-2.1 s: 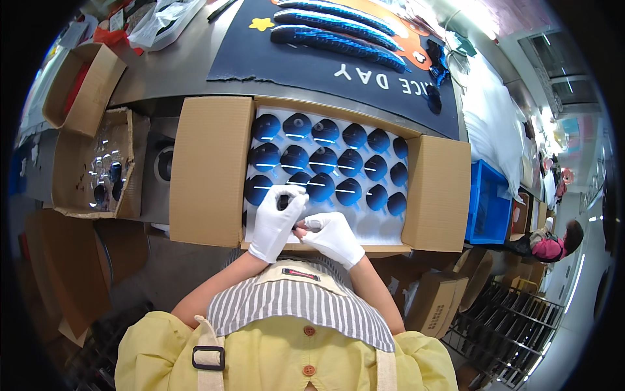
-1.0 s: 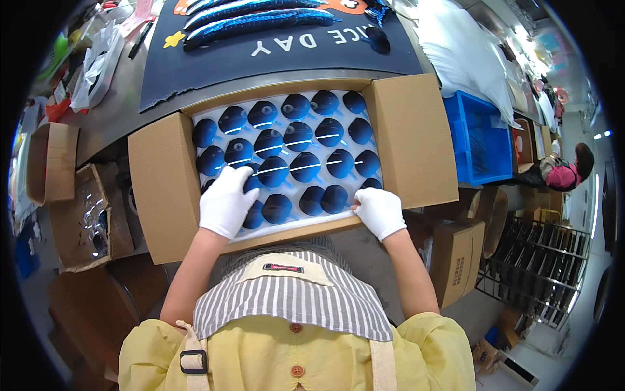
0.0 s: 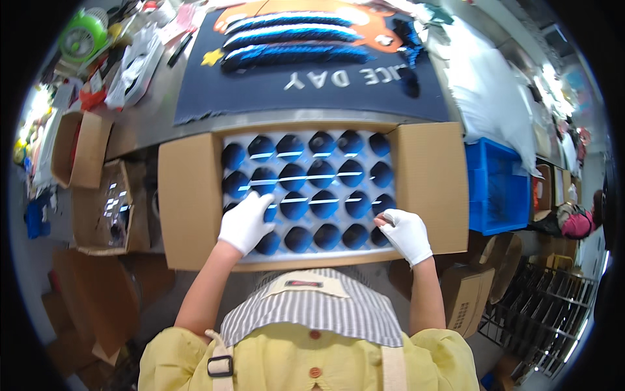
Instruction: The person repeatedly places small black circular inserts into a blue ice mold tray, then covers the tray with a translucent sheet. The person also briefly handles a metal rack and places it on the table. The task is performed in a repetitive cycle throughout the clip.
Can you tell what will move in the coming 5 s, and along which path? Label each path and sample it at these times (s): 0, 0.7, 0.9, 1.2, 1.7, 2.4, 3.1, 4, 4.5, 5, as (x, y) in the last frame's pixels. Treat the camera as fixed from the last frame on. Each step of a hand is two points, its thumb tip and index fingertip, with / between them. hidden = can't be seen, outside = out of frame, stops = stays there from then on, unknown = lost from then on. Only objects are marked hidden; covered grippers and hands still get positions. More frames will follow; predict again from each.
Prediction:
translucent foam sheet: hidden (498, 84) (508, 96) (501, 93) (324, 172) (309, 191) stops
stack of blue gradient lenses: (295, 56) (295, 56) (295, 56) (295, 56) (295, 56) (295, 56) (294, 56) (224, 134) (258, 195) (244, 230)
left hand: (270, 225)/(270, 201) (251, 241)/(247, 229) (257, 237)/(254, 225) (281, 226)/(282, 210) (256, 191)/(243, 169) (285, 203)/(273, 173) (250, 81)/(225, 59) (248, 131)/(212, 112) (268, 194)/(263, 170) (253, 217)/(248, 205)
right hand: (374, 220)/(379, 220) (474, 103)/(475, 104) (476, 103)/(476, 105) (471, 105)/(466, 108) (374, 182)/(378, 172) (322, 178)/(324, 146) (370, 60)/(367, 50) (259, 106)/(259, 119) (282, 205)/(286, 204) (283, 157)/(293, 158)

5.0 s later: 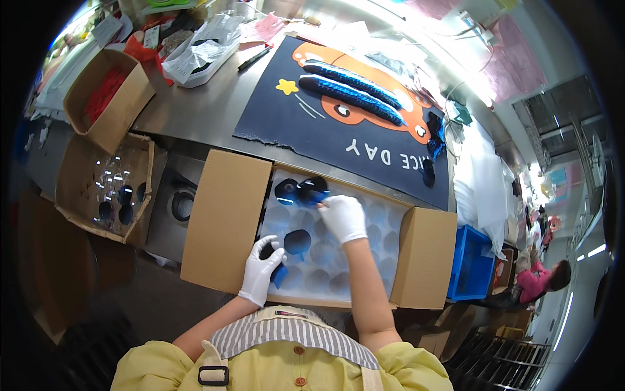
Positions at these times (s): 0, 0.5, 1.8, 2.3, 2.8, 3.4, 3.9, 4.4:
stack of blue gradient lenses: (272, 261) (277, 235) (284, 250) (287, 253) (300, 243) (293, 243) (289, 243) (287, 257)
left hand: (282, 252)/(276, 238) (281, 224)/(279, 208) (298, 246)/(295, 229) (296, 245)/(296, 228) (301, 231)/(300, 218) (296, 241)/(294, 219) (295, 244)/(294, 222) (293, 250)/(296, 237)
right hand: (318, 205)/(324, 208) (356, 245)/(364, 244) (362, 221)/(360, 226) (375, 224)/(379, 225) (309, 258)/(305, 259) (301, 259)/(296, 258) (298, 260)/(297, 253) (313, 264)/(314, 257)

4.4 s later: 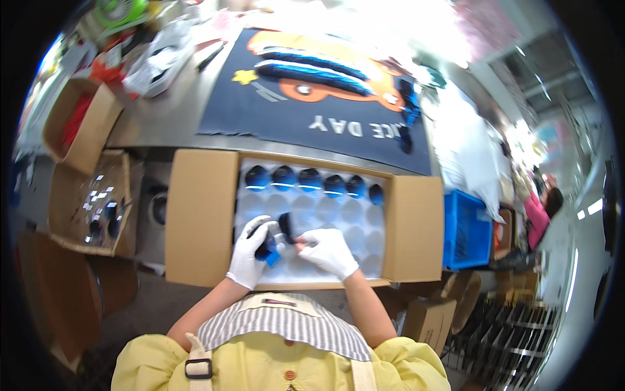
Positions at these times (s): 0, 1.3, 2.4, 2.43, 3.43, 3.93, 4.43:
left hand: (270, 237)/(271, 222) (264, 228)/(265, 220) (285, 236)/(281, 231) (285, 239)/(280, 236) (279, 261)/(288, 247) (306, 272)/(315, 257) (296, 256)/(299, 233)
right hand: (294, 248)/(295, 241) (287, 260)/(289, 256) (284, 272)/(285, 263) (281, 272)/(282, 265) (372, 275)/(376, 275) (356, 274)/(359, 273) (335, 225)/(342, 225)

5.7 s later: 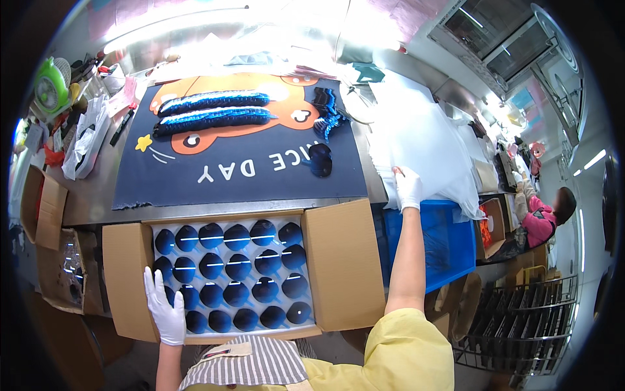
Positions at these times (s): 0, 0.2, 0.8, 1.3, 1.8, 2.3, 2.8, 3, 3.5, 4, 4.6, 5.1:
translucent foam sheet: (422, 142) (421, 142) (410, 144) (405, 141) (408, 165) (245, 278) (225, 279) (230, 275) stops
stack of blue gradient lenses: (212, 119) (212, 119) (212, 119) (212, 119) (212, 119) (212, 119) (212, 119) (212, 119) (212, 119) (209, 122) (209, 165) (177, 243)
left hand: (175, 295)/(157, 271) (171, 304)/(154, 282) (165, 320)/(149, 301) (166, 321)/(149, 304) (167, 290)/(162, 277) (187, 265)/(181, 243) (214, 295)/(211, 265) (216, 305)/(220, 278) (205, 277)/(197, 237) (179, 146)/(159, 122) (174, 189)/(156, 182) (176, 245)/(167, 226)
right hand: (394, 169)/(395, 168) (383, 172)/(382, 173) (373, 171)/(373, 174) (387, 160)/(389, 162) (379, 186)/(379, 187) (249, 279)/(252, 262) (252, 256)/(253, 229) (250, 252)/(254, 224) (264, 194)/(268, 185) (257, 117)/(260, 107) (215, 143)/(213, 152) (192, 247)/(193, 251)

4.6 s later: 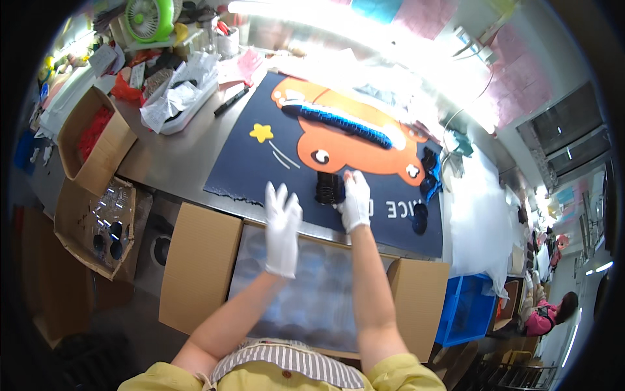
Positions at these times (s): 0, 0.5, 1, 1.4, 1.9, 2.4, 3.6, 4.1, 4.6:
stack of blue gradient lenses: (329, 188) (287, 258) (255, 310) (256, 306) (280, 290) (292, 283) (245, 336) (265, 310) (227, 303)
left hand: (302, 203)/(270, 182) (293, 262)/(287, 239) (258, 301)/(260, 284) (257, 297)/(259, 280) (284, 279)/(275, 257) (298, 272)/(295, 254) (243, 328)/(254, 311) (278, 314)/(268, 284) (216, 284)/(227, 278)
right hand: (345, 171)/(340, 178) (305, 266)/(300, 268) (281, 283)/(285, 285) (346, 265)/(351, 268) (329, 265)/(337, 262) (323, 271)/(333, 267) (269, 287)/(276, 286) (329, 313)/(332, 310) (272, 324)/(277, 320)

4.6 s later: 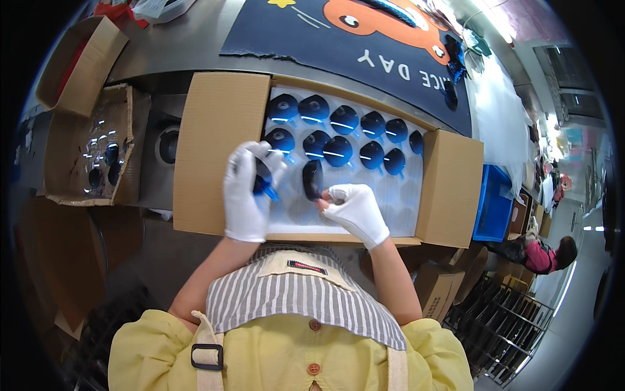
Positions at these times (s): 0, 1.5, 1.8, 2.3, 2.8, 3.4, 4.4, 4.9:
stack of blue gradient lenses: (260, 178) (237, 167) (244, 165) (320, 189) hidden hidden hidden hidden
left hand: (245, 154)/(258, 146) (213, 152)/(230, 129) (221, 141)/(238, 122) (326, 179)/(331, 164) (310, 213)/(312, 187) (307, 198)/(312, 179) (303, 192)/(310, 167) (302, 195)/(300, 177)
right hand: (312, 202)/(316, 199) (306, 227)/(310, 225) (349, 228)/(355, 231) (395, 230)/(398, 224) (412, 185)/(416, 183) (366, 205)/(374, 198) (366, 154)/(370, 153) (477, 127)/(475, 128)

